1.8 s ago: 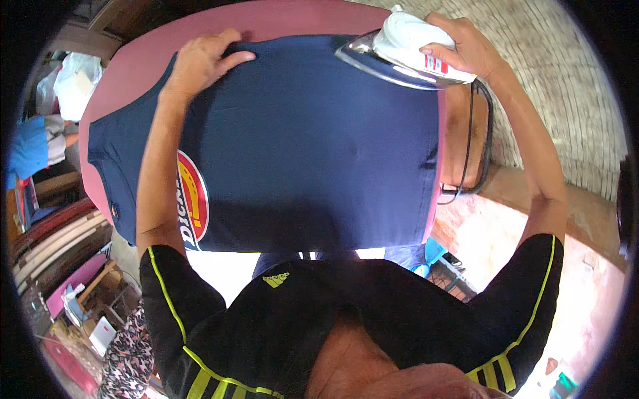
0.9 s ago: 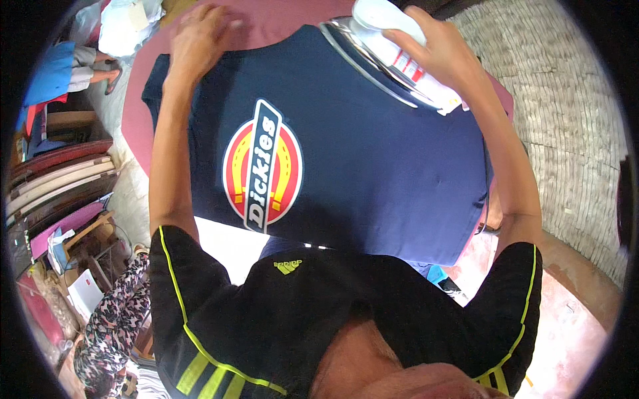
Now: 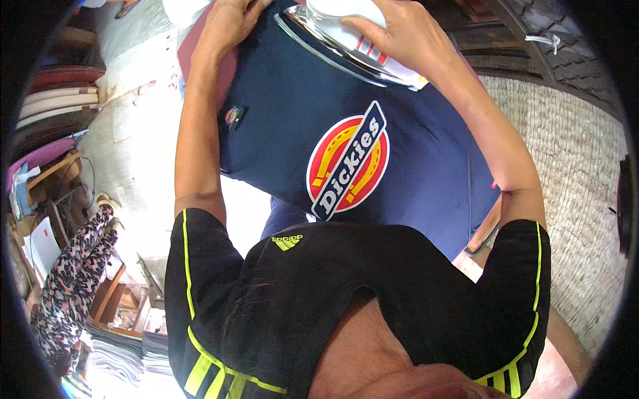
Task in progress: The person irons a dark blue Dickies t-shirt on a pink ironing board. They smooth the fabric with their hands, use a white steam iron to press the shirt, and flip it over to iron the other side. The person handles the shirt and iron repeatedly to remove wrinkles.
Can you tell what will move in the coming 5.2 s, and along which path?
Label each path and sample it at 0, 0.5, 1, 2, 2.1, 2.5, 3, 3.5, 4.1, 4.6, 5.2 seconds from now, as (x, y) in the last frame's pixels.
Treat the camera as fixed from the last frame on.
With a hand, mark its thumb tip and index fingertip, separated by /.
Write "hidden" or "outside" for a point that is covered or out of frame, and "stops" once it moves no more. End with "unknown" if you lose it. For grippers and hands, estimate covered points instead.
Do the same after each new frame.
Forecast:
white steam iron: (349, 38) (325, 29) (314, 31) (318, 50) (321, 56) (322, 54) (560, 204) (444, 153) (434, 119) (448, 101) (467, 198)
left hand: (263, 3)/outside (240, 21)/(227, 20) (234, 21)/(224, 23) (277, 128)/(262, 108) (281, 143)/(253, 123) (279, 141)/(245, 118) (371, 61)/(361, 27) (349, 49)/(337, 7) (351, 50)/(340, 8) (357, 47)/(350, 10) (424, 122)/(439, 92)
right hand: (350, 22)/(376, 12) outside outside (307, 33)/(312, 11) (324, 45)/(323, 23) (320, 43)/(323, 15) (568, 193)/(575, 176) (454, 152)/(464, 147) (443, 116)/(451, 107) (464, 74)/(470, 77) (483, 189)/(486, 191)

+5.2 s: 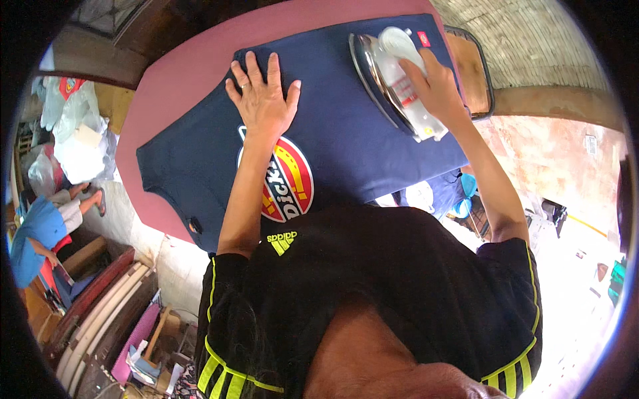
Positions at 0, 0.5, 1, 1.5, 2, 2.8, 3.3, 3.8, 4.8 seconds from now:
dark blue sleeveless Dickies shirt: (305, 130) (305, 130) (305, 130) (305, 130) (305, 130) (305, 130) (305, 130) (305, 130) (327, 114)
white steam iron: (399, 85) (428, 73) (447, 56) (445, 122) (353, 163) (488, 94) (479, 93) hidden hidden
left hand: (298, 81)/(276, 53) (341, 77)/(318, 41) (336, 74)/(318, 39) (303, 112)/(271, 90) (261, 147)/(229, 134) (248, 152)/(216, 140) (242, 155)/(209, 141) (245, 147)/(214, 133) (432, 176)/(424, 170)
right hand: (400, 62)/(410, 58) (431, 50)/(442, 41) (452, 6)/(461, 9) (445, 97)/(447, 90) (347, 155)/(352, 138) (495, 74)/(494, 83) (485, 64)/(488, 58) (439, 161)/(443, 149) (424, 182)/(426, 175)

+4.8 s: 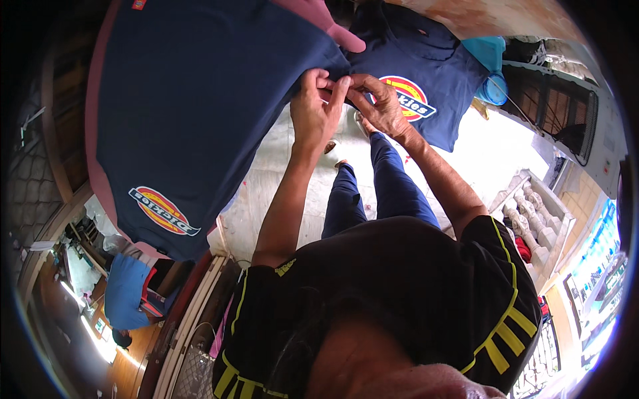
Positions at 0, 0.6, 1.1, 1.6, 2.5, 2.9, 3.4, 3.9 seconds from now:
dark blue sleeveless Dickies shirt: (195, 105) (193, 108) (195, 113) (229, 133) (212, 112) (201, 114) (195, 121) (186, 121)
left hand: (346, 81)/(332, 79) (339, 83)/(332, 87) (345, 80)/(335, 95) (386, 91)/(371, 101) (332, 103)/(332, 91) (332, 122)/(318, 112) (310, 133)/(313, 131) (289, 127)/(305, 117)
right hand: (347, 94)/(344, 83) (336, 68)/(335, 57) (348, 66)/(337, 66) (369, 54)/(363, 59) (379, 46)/(377, 51) (399, 4)/outside (150, 16)/(128, 17) (110, 33)/(115, 21)

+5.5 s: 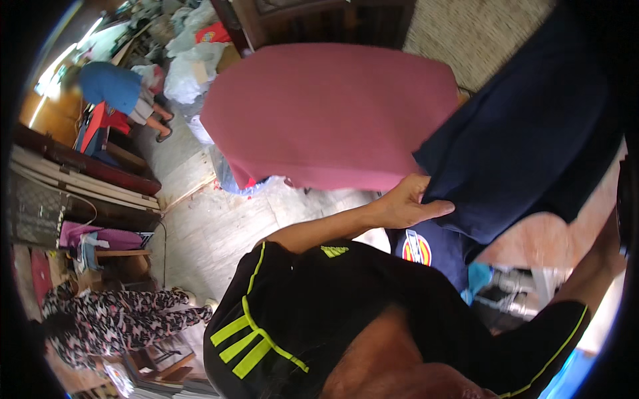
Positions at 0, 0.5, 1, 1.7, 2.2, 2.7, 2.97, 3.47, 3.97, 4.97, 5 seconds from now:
dark blue sleeveless Dickies shirt: (524, 140) (435, 52) (437, 1) (338, 164) (333, 130) (332, 127) (332, 121) (329, 126) (334, 136) (349, 126) (349, 128)
left hand: (439, 212)/(444, 190) outside outside (224, 237)/(229, 224) (251, 105)/(246, 106) (252, 102)/(248, 103) (285, 49)/(280, 43) (287, 41)/(284, 39) (254, 103)/(249, 105) (254, 113)/(261, 110) (254, 113)/(260, 110)

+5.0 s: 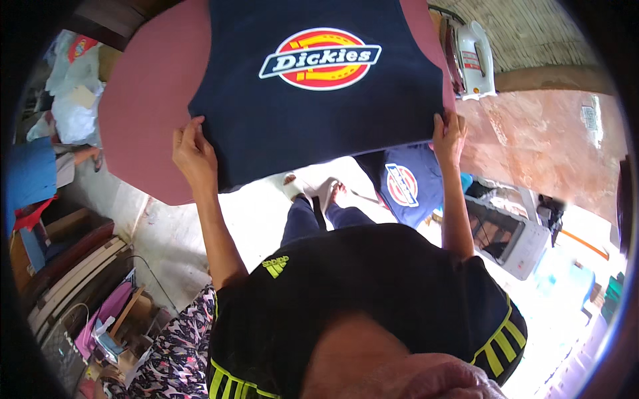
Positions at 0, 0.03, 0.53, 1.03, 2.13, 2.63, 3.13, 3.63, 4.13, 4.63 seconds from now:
dark blue sleeveless Dickies shirt: (319, 90) (319, 91) (308, 99) (310, 102) (311, 109) (314, 104) (314, 104) (314, 104) (325, 91) (327, 86)
white steam iron: (472, 60) (472, 60) (472, 60) (472, 60) (472, 60) (461, 64) (453, 91) (409, 43) (392, 15) (407, 31)
left hand: (196, 129)/(202, 119) (195, 129)/(202, 120) (196, 170)/(199, 162) (226, 106)/(226, 96) (400, 46)/(397, 28) (378, 27)/(370, 1) (379, 21)/outside (352, 1)/outside outside outside
right hand: (435, 114)/(444, 107) (436, 117)/(443, 112) (435, 131)/(438, 125) (423, 99)/(423, 91) outside (466, 45)/(467, 50) (459, 80)/(463, 64) (413, 25)/(423, 21) outside (409, 12)/outside

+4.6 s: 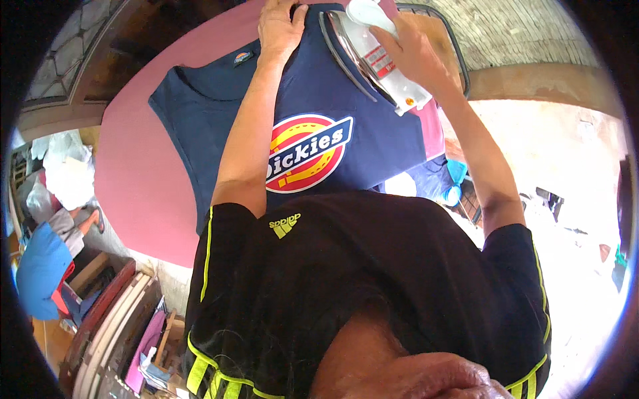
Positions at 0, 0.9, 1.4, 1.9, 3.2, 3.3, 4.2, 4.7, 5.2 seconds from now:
dark blue sleeveless Dickies shirt: (300, 140) (292, 145) (297, 149) (289, 151) (280, 152) (280, 152) (272, 147) (273, 148) (267, 159)
white steam iron: (375, 60) (360, 42) (295, 86) (238, 107) (231, 85) (279, 58) (248, 48) (229, 58) (190, 107)
left hand: (300, 5)/(296, 3) (182, 75)/(166, 60) (162, 77)/(157, 86) (170, 67)/(169, 67) (156, 91)/(153, 96) (159, 87)/(155, 93) (161, 90)/(154, 98) (174, 78)/(167, 74) (149, 89)/(148, 86)
right hand: (375, 31)/(380, 11) (346, 25)/(351, 12) (295, 69)/(298, 47) (226, 83)/(240, 59) (214, 56)/(227, 42) (282, 14)/(289, 8) (260, 31)/(269, 25) (241, 35)/(256, 31) (186, 80)/(193, 59)

